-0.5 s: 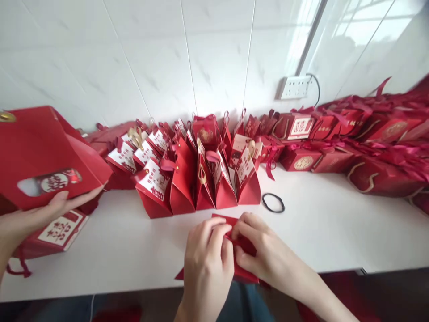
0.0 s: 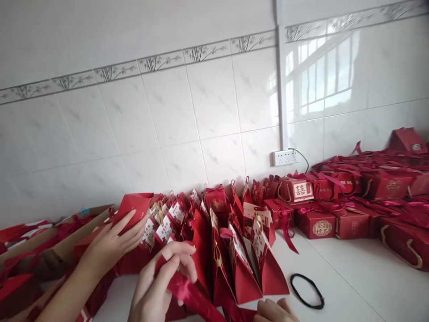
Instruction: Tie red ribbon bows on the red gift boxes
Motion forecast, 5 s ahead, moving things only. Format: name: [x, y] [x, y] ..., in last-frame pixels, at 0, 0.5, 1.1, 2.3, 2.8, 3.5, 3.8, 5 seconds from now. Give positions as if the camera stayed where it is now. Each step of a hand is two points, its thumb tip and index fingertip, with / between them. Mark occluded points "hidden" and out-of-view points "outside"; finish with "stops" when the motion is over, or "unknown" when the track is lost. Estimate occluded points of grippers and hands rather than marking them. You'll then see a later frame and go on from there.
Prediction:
red satin ribbon: [194, 298] [239, 287] [237, 245] [230, 226] [227, 227] [233, 238] [233, 229] [225, 233]
left hand: [152, 241]/[157, 239] [193, 240]/[207, 247] [213, 225]/[216, 230] [230, 220]/[227, 234] [219, 216]/[222, 232] [233, 225]/[240, 229] [237, 230]/[231, 217] [221, 212]/[221, 219]

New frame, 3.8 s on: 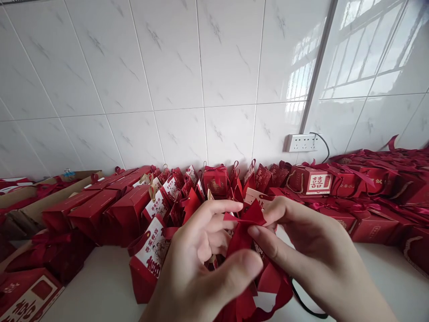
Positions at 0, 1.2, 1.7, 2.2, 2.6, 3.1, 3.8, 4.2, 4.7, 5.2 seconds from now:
red satin ribbon: [247, 234] [233, 239] [229, 236] [243, 232] [245, 236] [245, 236] [241, 231] [240, 231] [238, 230] [237, 275]
left hand: [262, 248]/[242, 213] [228, 205]/[225, 213] [226, 212]/[218, 226] [243, 226]/[243, 235] [249, 231]/[252, 229] [246, 233]/[248, 237] [230, 217]/[225, 229] [229, 226]/[224, 234] [204, 235]/[202, 243] [154, 262]/[142, 277]
right hand: [244, 226]/[260, 242] [259, 238]/[261, 255] [245, 239]/[248, 248] [254, 224]/[245, 221] [261, 231]/[258, 236] [262, 229]/[258, 232] [265, 230]/[250, 226] [268, 220]/[265, 211] [276, 210]/[271, 201] [327, 254]/[314, 245]

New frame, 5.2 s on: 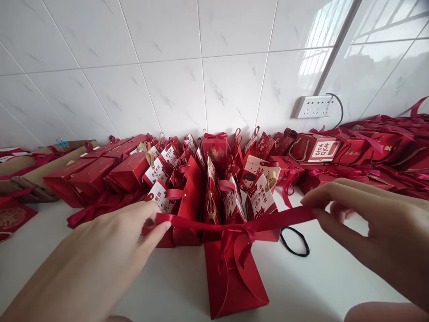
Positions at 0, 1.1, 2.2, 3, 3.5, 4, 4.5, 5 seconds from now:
red square petal-top gift box: [234, 277] [238, 288] [247, 285] [248, 286] [247, 287] [248, 289] [249, 292] [250, 293]
red satin ribbon: [235, 228] [238, 270] [247, 272] [248, 272] [248, 274] [250, 282] [249, 286] [249, 286]
left hand: [155, 219]/[145, 231] [224, 289]/[196, 282] [220, 301]/[214, 296] [221, 311]/[212, 314] outside/[212, 314] [208, 319]/[200, 311] [205, 310]/[196, 297] [213, 307]/[199, 298]
right hand: [325, 210]/[313, 203] [249, 273]/[261, 259] [264, 272]/[281, 280] [265, 275]/[284, 275] [266, 278]/[285, 276] [271, 283]/[291, 279] [277, 292]/[296, 288] [276, 294]/[289, 307]

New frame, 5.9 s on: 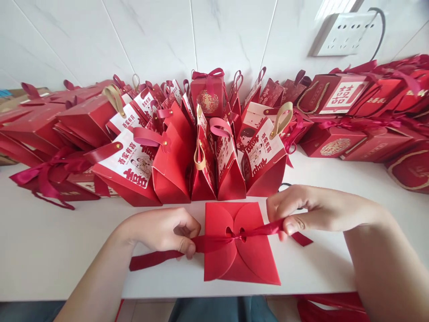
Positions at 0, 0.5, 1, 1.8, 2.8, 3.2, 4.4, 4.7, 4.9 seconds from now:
red square petal-top gift box: [239, 242] [243, 242] [246, 248] [257, 257] [245, 245] [251, 248] [251, 244] stops
red satin ribbon: [237, 236] [236, 238] [237, 237] [253, 233] [240, 231] [244, 234] [243, 230] [246, 238] [245, 238]
left hand: [198, 254]/[181, 250] [185, 270]/[181, 261] [223, 248]/[206, 261] [243, 231]/[250, 242] [237, 242]/[240, 245] [242, 231]/[245, 247] [220, 226]/[222, 248] [212, 246]/[216, 258] [209, 244]/[211, 258]
right hand: [283, 234]/[288, 248] [256, 235]/[243, 247] [247, 225]/[241, 247] [239, 230]/[233, 239] [241, 232]/[246, 238] [244, 224]/[243, 233] [261, 225]/[260, 236] [269, 227]/[271, 240] [273, 226]/[273, 242]

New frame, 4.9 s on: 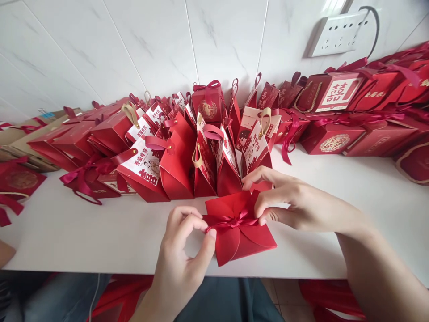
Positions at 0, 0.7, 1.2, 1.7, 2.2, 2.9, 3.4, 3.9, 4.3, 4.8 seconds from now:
red square petal-top gift box: [239, 228] [245, 228] [245, 226] [244, 225] [237, 225] [233, 226] [236, 227] [247, 239] [254, 249] [253, 253]
red satin ribbon: [235, 223] [243, 220] [242, 219] [240, 219] [234, 218] [231, 221] [232, 220] [246, 228] [252, 234] [247, 240]
left hand: [206, 227]/[207, 238] [214, 221]/[203, 255] [217, 220]/[214, 239] [215, 220]/[210, 243] [209, 219]/[208, 240] [202, 220]/[201, 241] [202, 218]/[204, 237] [220, 220]/[214, 237] [226, 222]/[218, 239] [215, 237]/[216, 242]
right hand: [260, 213]/[259, 227] [265, 213]/[281, 211] [262, 218]/[272, 224] [255, 219]/[281, 222] [247, 219]/[275, 219] [253, 222]/[278, 211] [267, 219]/[287, 209] [240, 204]/[240, 204] [240, 222]/[246, 220] [243, 223]/[252, 219]

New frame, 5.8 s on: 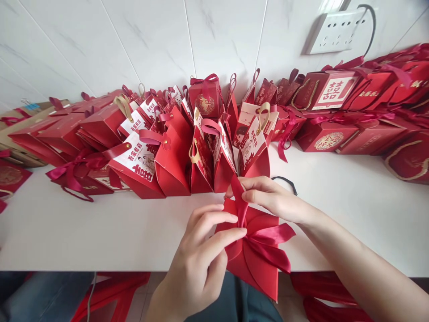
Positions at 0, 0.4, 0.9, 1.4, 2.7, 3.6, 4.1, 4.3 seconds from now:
red square petal-top gift box: [251, 249] [252, 249] [252, 249] [253, 252] [253, 251] [240, 232] [235, 233] [235, 234]
red satin ribbon: [245, 233] [249, 235] [250, 235] [251, 238] [251, 236] [233, 226] stops
left hand: [214, 239]/[245, 233] [219, 243]/[251, 237] [221, 243]/[251, 236] [223, 244]/[252, 236] [228, 250]/[260, 247] [230, 241]/[237, 208] [208, 233]/[187, 198] [203, 243]/[194, 258]
right hand: [240, 196]/[251, 204] [235, 192]/[241, 202] [228, 196]/[234, 201] [286, 248]/[297, 246] [250, 200]/[267, 207] [255, 229]/[281, 225] [256, 232]/[277, 222] [256, 233]/[277, 223]

